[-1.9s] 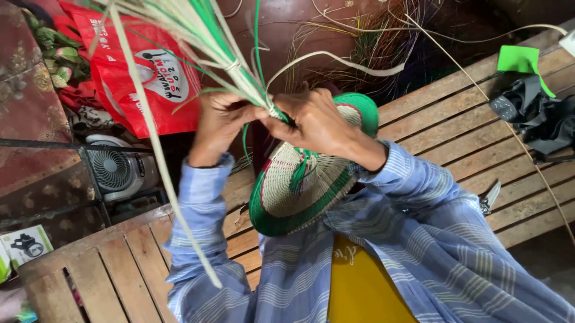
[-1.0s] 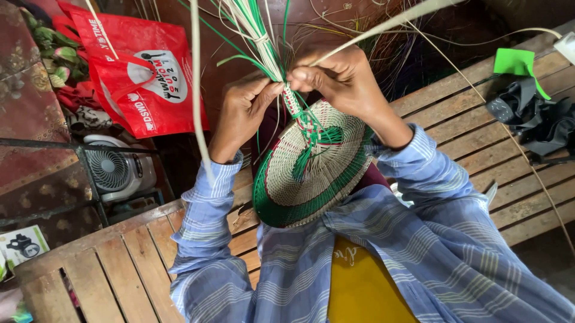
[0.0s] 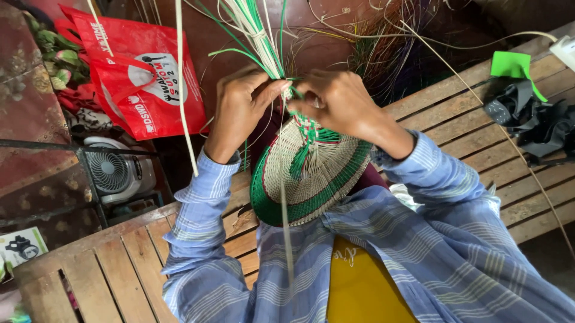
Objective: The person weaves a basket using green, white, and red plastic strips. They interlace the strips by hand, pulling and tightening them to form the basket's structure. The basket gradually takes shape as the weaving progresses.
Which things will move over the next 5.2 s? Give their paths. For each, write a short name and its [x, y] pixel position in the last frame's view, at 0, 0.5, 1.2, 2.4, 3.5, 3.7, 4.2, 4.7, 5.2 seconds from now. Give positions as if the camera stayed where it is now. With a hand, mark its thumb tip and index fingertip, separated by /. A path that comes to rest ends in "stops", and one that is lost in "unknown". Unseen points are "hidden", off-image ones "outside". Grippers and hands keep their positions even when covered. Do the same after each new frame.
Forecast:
green and white woven basket piece with loose strips: [310, 148] [313, 148] [315, 146] [322, 144] [314, 144] [315, 144] [314, 144] [316, 145] [318, 151]
left hand: [289, 84]/[261, 101] [291, 83]/[281, 96] [293, 84]/[270, 104] [312, 81]/[295, 91] [289, 77]/[288, 88] [288, 75]/[270, 95] [287, 78]/[274, 91] [286, 81]/[281, 88] [293, 81]/[296, 82]
right hand: [290, 105]/[302, 103] [316, 53]/[316, 89] [295, 75]/[298, 75] [319, 58]/[302, 61] [291, 91]/[297, 71] [301, 73]/[300, 63] [297, 91]/[299, 96] [297, 98]/[300, 100] [342, 15]/[319, 37]

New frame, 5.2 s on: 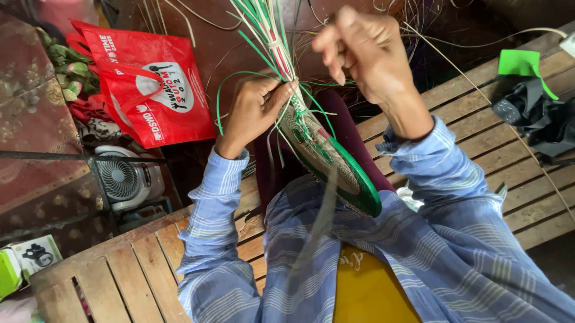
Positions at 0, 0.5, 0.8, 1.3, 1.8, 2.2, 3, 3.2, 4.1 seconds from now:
green and white woven basket piece with loose strips: [322, 154] [330, 156] [325, 153] [324, 153] [319, 151] [307, 155] [323, 149] [324, 148] [323, 144]
left hand: [295, 87]/[298, 87] [292, 87]/[297, 90] [289, 73]/[267, 99] [292, 79]/[267, 101] [283, 73]/[285, 73] [272, 95]/[275, 93] [292, 81]/[284, 98] [292, 78]/[273, 100] [297, 84]/[272, 99]
right hand: [341, 21]/[319, 42] [321, 41]/[316, 57] [309, 111]/[308, 119] [304, 65]/[300, 73] [303, 73]/[276, 73] [274, 119]/[276, 107] [300, 81]/[293, 55] [301, 82]/[288, 74] [321, 56]/[320, 53]

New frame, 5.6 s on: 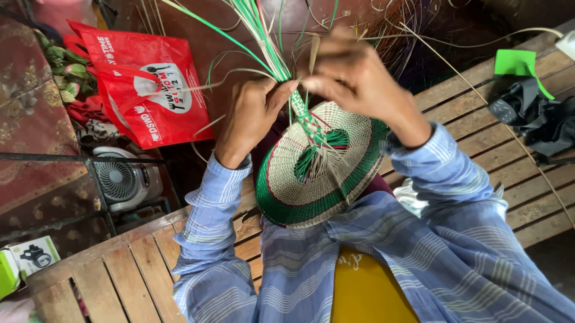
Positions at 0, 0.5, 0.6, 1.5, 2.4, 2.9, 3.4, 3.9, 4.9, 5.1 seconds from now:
green and white woven basket piece with loose strips: [320, 151] [320, 145] [319, 140] [318, 147] [309, 156] [310, 158] [306, 158] [302, 153] [313, 157] [315, 156]
left hand: [294, 86]/[265, 107] [303, 76]/[272, 98] [298, 74]/[303, 68] [308, 89]/[286, 98] [281, 85]/[257, 102] [282, 91]/[280, 90] [274, 87]/[264, 93] [280, 83]/[280, 84] [285, 80]/[271, 102] [293, 86]/[277, 101]
right hand: [302, 85]/[311, 87] [368, 54]/[363, 57] [433, 31]/[396, 26] [320, 67]/[323, 91] [282, 107]/[283, 103] [286, 51]/[291, 55] [311, 78]/[302, 104] [330, 69]/[292, 66] [295, 124]/[290, 127] [299, 113]/[303, 91]

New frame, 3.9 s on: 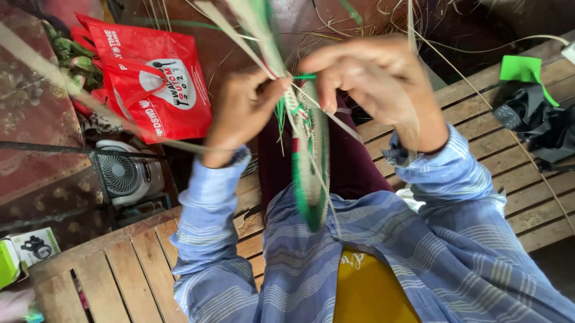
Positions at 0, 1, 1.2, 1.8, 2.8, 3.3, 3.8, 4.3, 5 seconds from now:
green and white woven basket piece with loose strips: [310, 151] [318, 156] [320, 155] [328, 152] stops
left hand: [289, 80]/[288, 82] [293, 78]/[278, 99] [301, 84]/[284, 99] [302, 82]/[282, 100] [314, 80]/[304, 90] [318, 81]/[309, 86] [319, 81]/[310, 78] [308, 81]/[296, 96] [315, 82]/[303, 79]
right hand: [344, 66]/[305, 63] [302, 122]/[298, 125] [307, 112]/[311, 89] [315, 75]/[328, 85] [308, 36]/[315, 48] [308, 38]/[316, 52] [312, 37]/[321, 48] [309, 65]/[314, 66] [340, 53]/[335, 60]

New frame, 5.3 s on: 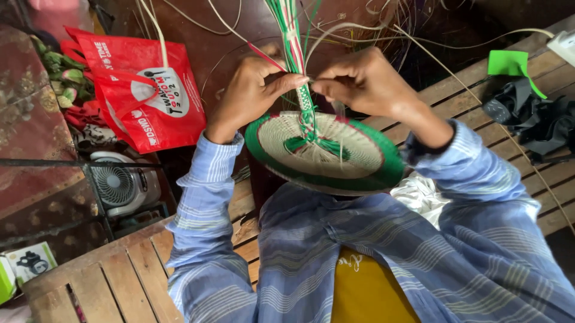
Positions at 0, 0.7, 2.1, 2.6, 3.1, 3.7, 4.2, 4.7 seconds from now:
green and white woven basket piece with loose strips: [316, 145] [308, 149] [304, 154] [309, 153] [304, 154] [297, 155] [297, 156] [289, 156]
left hand: [307, 79]/[283, 90] [285, 76]/[285, 71] [272, 90]/[271, 84] [278, 85]/[278, 83] [279, 87]/[272, 82] [262, 91]/[257, 94] [271, 91]/[248, 110] [257, 86]/[231, 114]
right hand: [312, 89]/[316, 94] [320, 116]/[300, 128] [280, 104]/[286, 101] [293, 99]/[296, 103] [310, 68]/[298, 80] [282, 72]/[272, 67] [264, 73]/[267, 74] [274, 99]/[287, 110]

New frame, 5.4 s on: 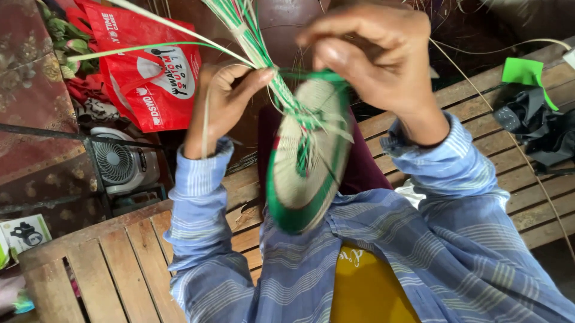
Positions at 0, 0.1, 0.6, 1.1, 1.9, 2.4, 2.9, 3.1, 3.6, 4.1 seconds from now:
green and white woven basket piece with loose strips: [305, 145] [313, 155] [318, 152] [318, 153] [319, 147] [326, 145] [334, 139] [326, 141] [323, 143] [319, 146]
left hand: [272, 74]/[272, 80] [283, 86]/[288, 77] [297, 78]/[294, 91] [298, 81]/[283, 96] [295, 68]/[270, 94] [320, 73]/[310, 76] [319, 81]/[325, 71] [310, 81]/[306, 74] [293, 71]/[286, 84] [297, 90]/[285, 80]
right hand: [318, 42]/[304, 39] [287, 60]/[281, 43] [292, 44]/[307, 54] [308, 87]/[312, 91] [313, 89]/[313, 96] [330, 53]/[317, 62] [318, 110]/[319, 90] [301, 92]/[312, 96] [299, 74]/[295, 71] [297, 80]/[295, 84]

